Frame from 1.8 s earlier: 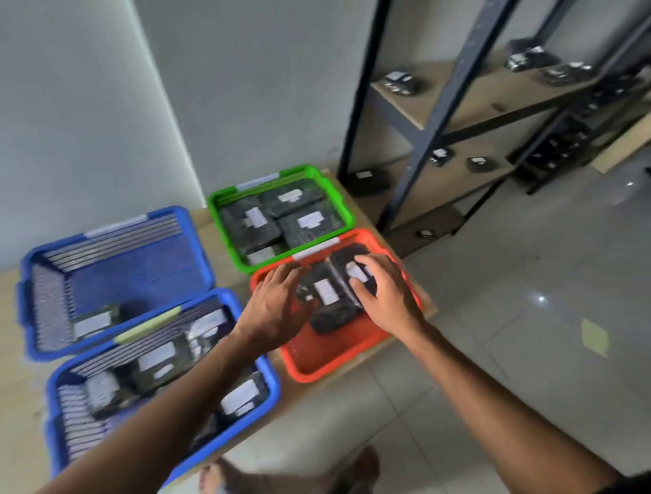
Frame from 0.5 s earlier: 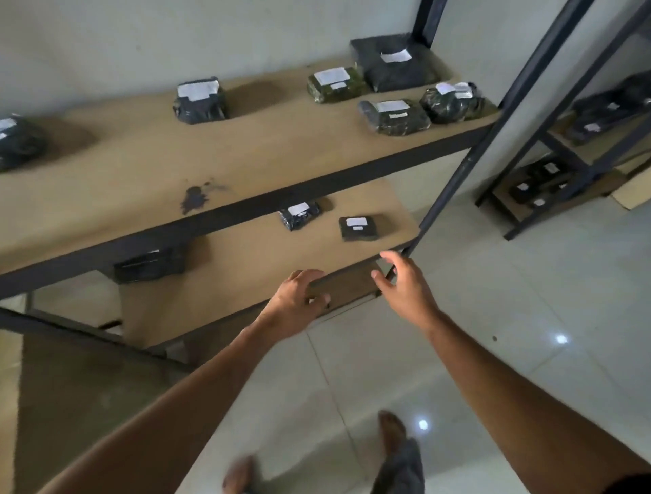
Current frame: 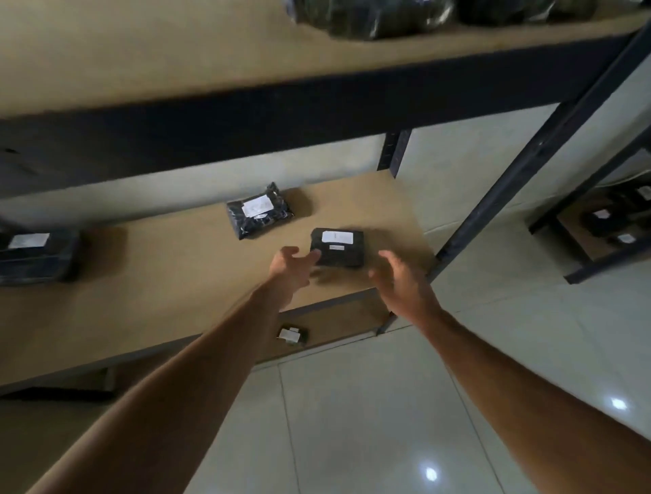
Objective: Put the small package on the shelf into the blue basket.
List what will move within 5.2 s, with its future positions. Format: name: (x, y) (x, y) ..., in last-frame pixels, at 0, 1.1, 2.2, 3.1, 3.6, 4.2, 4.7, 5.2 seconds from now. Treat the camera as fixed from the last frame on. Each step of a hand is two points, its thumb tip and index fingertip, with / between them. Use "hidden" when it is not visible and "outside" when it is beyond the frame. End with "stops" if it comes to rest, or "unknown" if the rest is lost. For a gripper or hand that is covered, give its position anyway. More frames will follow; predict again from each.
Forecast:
flat black square package: (338, 247) (240, 318) hidden outside outside outside outside outside
left hand: (320, 250)/(299, 250) (210, 333)/(225, 309) unknown
right hand: (370, 268)/(379, 254) (340, 284)/(362, 238) unknown

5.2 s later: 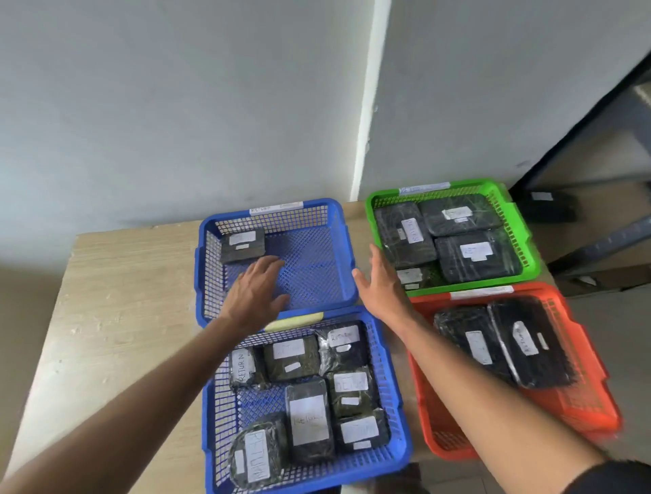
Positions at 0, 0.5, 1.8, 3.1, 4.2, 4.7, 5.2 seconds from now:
olive plastic-wrapped package: hidden outside outside outside (625, 467) (286, 328) (245, 277)
left hand: (289, 297)/(281, 260) outside outside outside outside/(573, 448) (304, 353)/(265, 321) (249, 286)/(239, 264)
right hand: (357, 270)/(374, 247) outside outside outside (630, 377)/(598, 347) (371, 305)/(364, 286) (325, 296)/(331, 278)

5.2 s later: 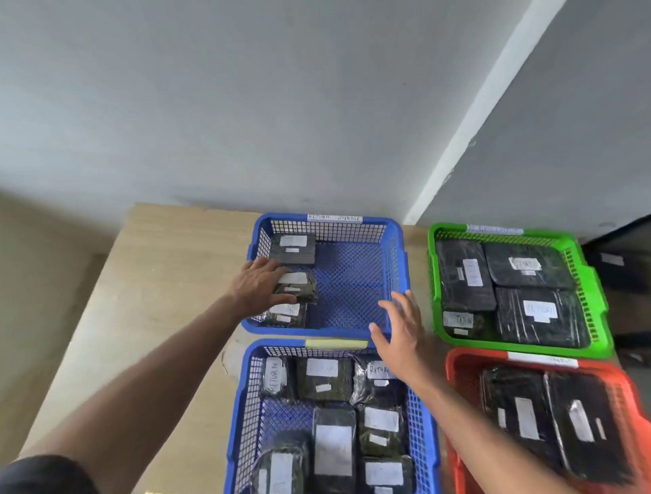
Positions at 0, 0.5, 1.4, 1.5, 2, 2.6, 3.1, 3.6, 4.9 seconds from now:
dark green package with RETURN label: (285, 314) (285, 314) (285, 314) (287, 311) (289, 313) (286, 313) (286, 313) (302, 314) (302, 314)
left hand: (297, 297)/(288, 268) (293, 292)/(285, 286) (286, 302)/(284, 288) (277, 289)/(281, 288) (276, 276)/(280, 280) (274, 279)/(273, 284) (284, 292)/(284, 273) (294, 311)/(297, 296) outside
right hand: (374, 324)/(382, 306) (373, 325)/(378, 314) (330, 307)/(338, 297) (304, 307)/(316, 306) (300, 325)/(305, 310) (295, 303)/(309, 310) (294, 302)/(314, 314) (347, 303)/(359, 299) outside

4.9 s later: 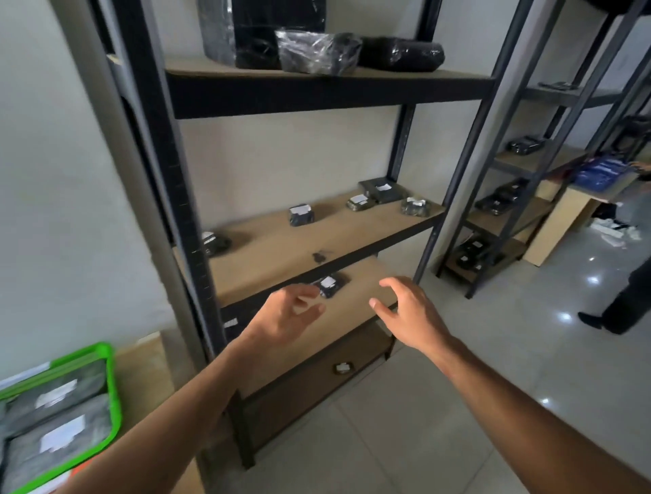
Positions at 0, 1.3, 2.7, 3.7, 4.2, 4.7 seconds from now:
rounded dark shiny package: (415, 207) (428, 195) outside outside outside outside
left hand: (323, 306)/(318, 292) (415, 220)/(401, 204) outside outside outside outside
right hand: (373, 299)/(381, 284) (429, 220)/(427, 210) (104, 458)/(104, 443) outside outside outside

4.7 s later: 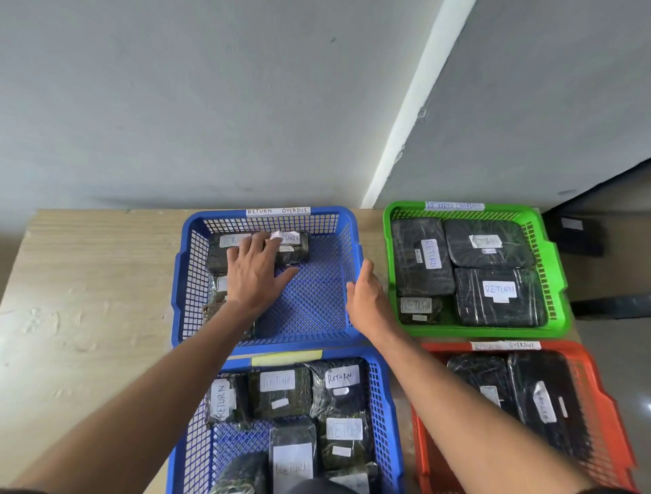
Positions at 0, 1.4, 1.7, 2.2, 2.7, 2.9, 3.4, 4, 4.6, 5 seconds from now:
left hand: (297, 271)/(277, 241) outside outside outside outside outside outside outside outside outside
right hand: (350, 281)/(362, 267) outside outside outside outside outside outside outside outside outside/(506, 490)

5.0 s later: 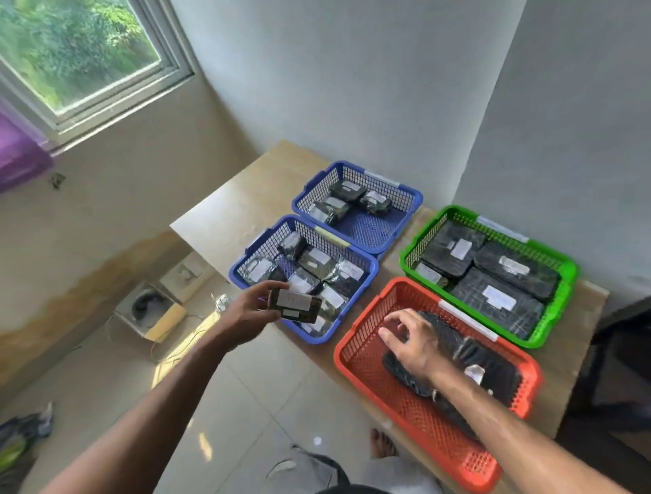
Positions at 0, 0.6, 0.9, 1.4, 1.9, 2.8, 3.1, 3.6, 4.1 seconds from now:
small yellow-green wrapped package: (295, 305) (280, 245) (280, 254) (283, 259) stops
left hand: (278, 318)/(290, 292) (275, 240)/(283, 238) (280, 243)/(286, 244) (280, 250)/(287, 248) (279, 257)/(290, 244) (285, 257)/(290, 260) (285, 258)/(288, 258) (287, 254)/(298, 248) (368, 305)/(386, 293)
right hand: (381, 329)/(383, 325) (340, 301)/(364, 292) (339, 296)/(364, 287) (339, 295)/(363, 286) (339, 295)/(364, 285) (339, 297)/(362, 284) (339, 298)/(362, 284) (338, 293)/(364, 280) (405, 334)/(435, 329)

